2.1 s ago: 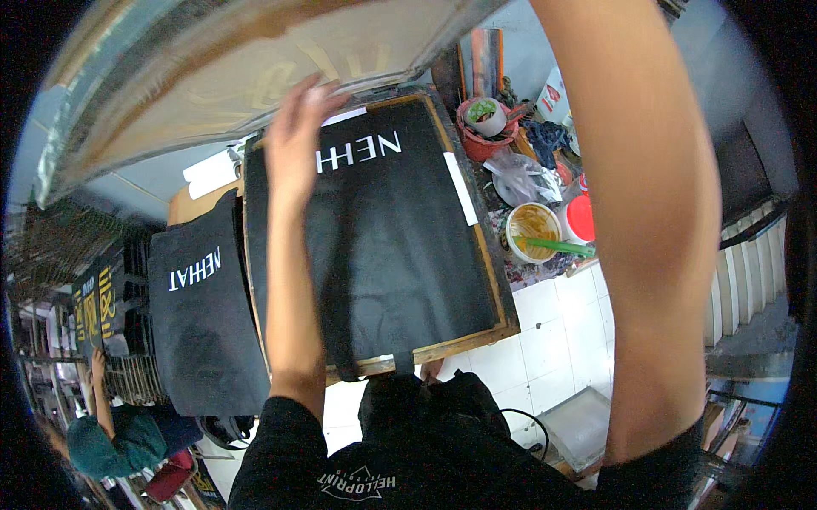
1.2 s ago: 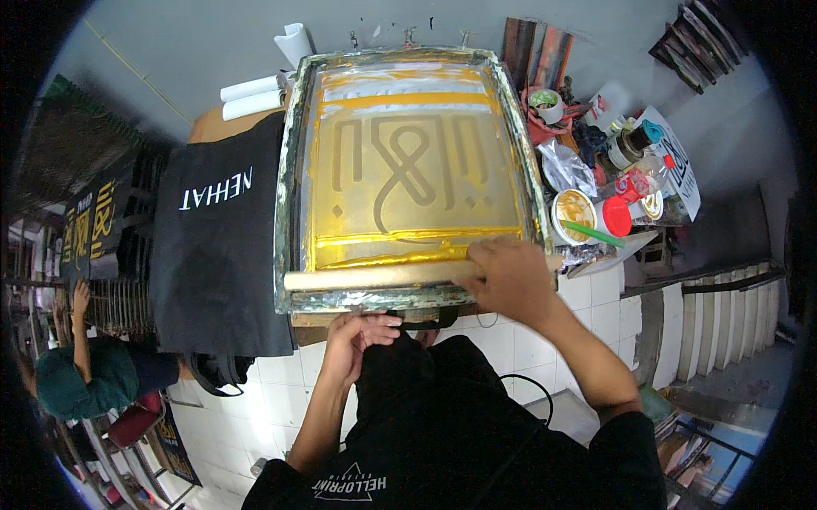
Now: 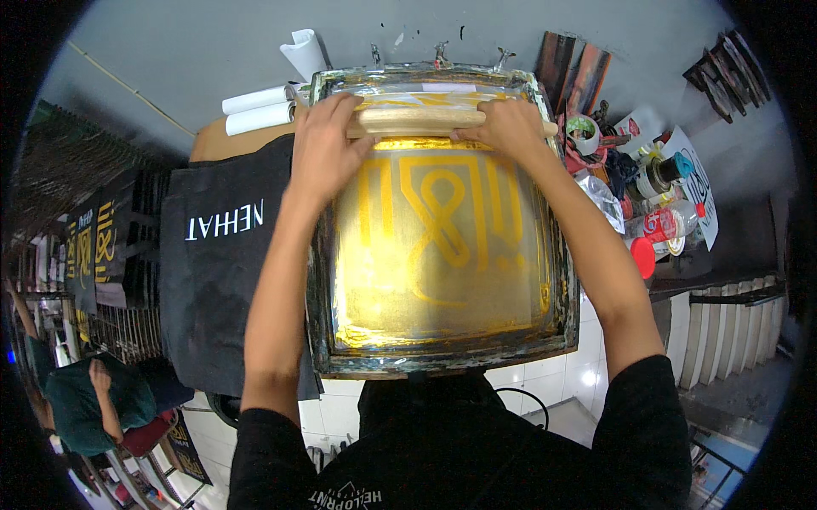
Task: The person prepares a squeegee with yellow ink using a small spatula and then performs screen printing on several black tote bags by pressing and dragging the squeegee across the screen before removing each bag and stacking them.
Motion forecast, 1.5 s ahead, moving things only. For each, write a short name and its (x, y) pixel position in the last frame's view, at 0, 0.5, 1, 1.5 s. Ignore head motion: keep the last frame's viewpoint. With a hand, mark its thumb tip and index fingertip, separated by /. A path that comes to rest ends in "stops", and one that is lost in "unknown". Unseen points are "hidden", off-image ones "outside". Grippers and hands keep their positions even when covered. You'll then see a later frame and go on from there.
screen printing frame: (440, 217) (440, 217) (440, 217) (448, 201)
wooden squeegee: (431, 121) (448, 190) (454, 330) (458, 349)
left hand: (371, 141)/(362, 112) (377, 202)/(367, 186) (371, 347)/(370, 330) (360, 369)/(275, 357)
right hand: (454, 140)/(486, 117) (468, 207)/(505, 187) (488, 337)/(507, 318) (519, 348)/(529, 338)

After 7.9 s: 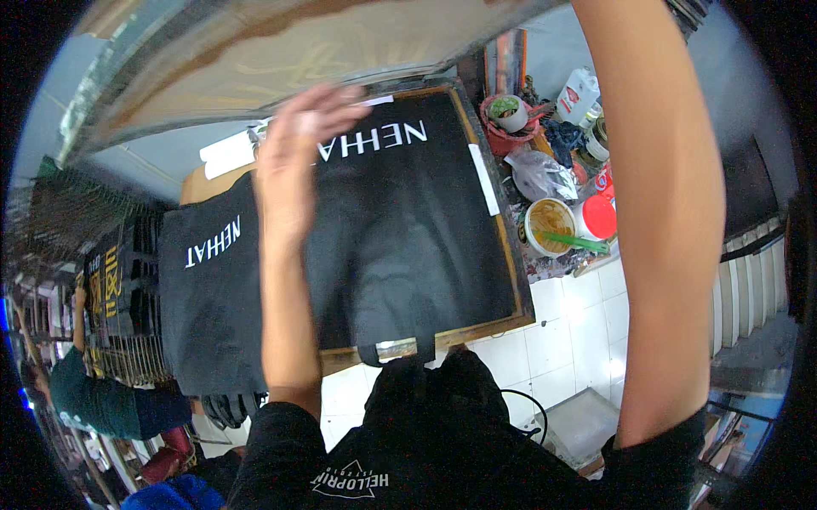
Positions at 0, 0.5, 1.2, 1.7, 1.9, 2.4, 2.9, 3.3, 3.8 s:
screen printing frame: (287, 45) (372, 206) (375, 209) (376, 219) (378, 222) (378, 222) (378, 222) (378, 222) (370, 209)
wooden squeegee: hidden (372, 297) (378, 314) (343, 135) (345, 121) (350, 147) (360, 209) (379, 314) (381, 327)
left hand: (317, 109)/(330, 79) (338, 358)/(352, 358) (346, 364)/(357, 355) (340, 370)/(360, 360) (338, 371)/(357, 366) (293, 172)/(285, 165) (303, 234)/(294, 222) (310, 335)/(306, 322) (311, 368)/(236, 341)
right hand: outside (427, 301)/(431, 282) (426, 310)/(421, 298) (366, 138)/(374, 114) (365, 127)/(374, 101) (362, 162)/(389, 136) (378, 220)/(405, 192) (415, 313)/(428, 294) (440, 318)/(428, 304)

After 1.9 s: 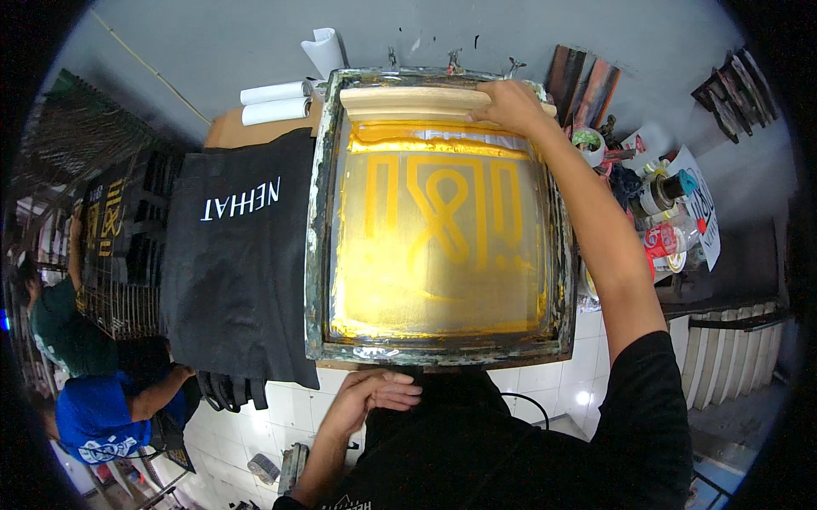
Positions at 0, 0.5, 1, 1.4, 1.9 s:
wooden squeegee: (444, 103) (450, 136) (451, 209) (448, 327) (450, 343)
left hand: (384, 375)/(403, 371) (380, 144)/(370, 132) (381, 220)/(372, 203) (367, 336)/(367, 322) (352, 365)/(282, 333)
right hand: (468, 118)/(480, 93) (457, 156)/(488, 136) (464, 226)/(498, 204) (479, 331)/(498, 317) (510, 345)/(508, 332)

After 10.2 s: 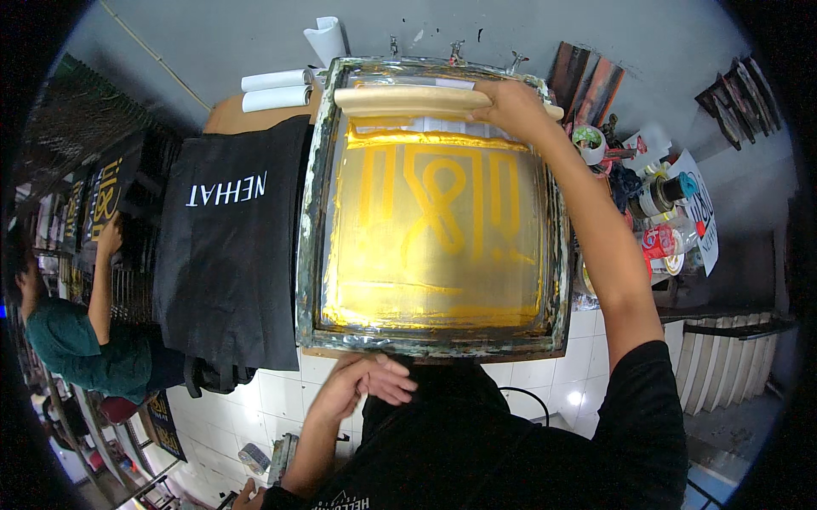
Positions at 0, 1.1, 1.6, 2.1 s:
wooden squeegee: (444, 102) (450, 189) (439, 314) (442, 320)
left hand: (377, 353)/(397, 354) (378, 194)/(367, 179) (356, 321)/(359, 303) (354, 345)/(294, 300)
right hand: (469, 120)/(477, 96) (470, 206)/(505, 186) (484, 320)/(500, 306) (494, 332)/(498, 321)

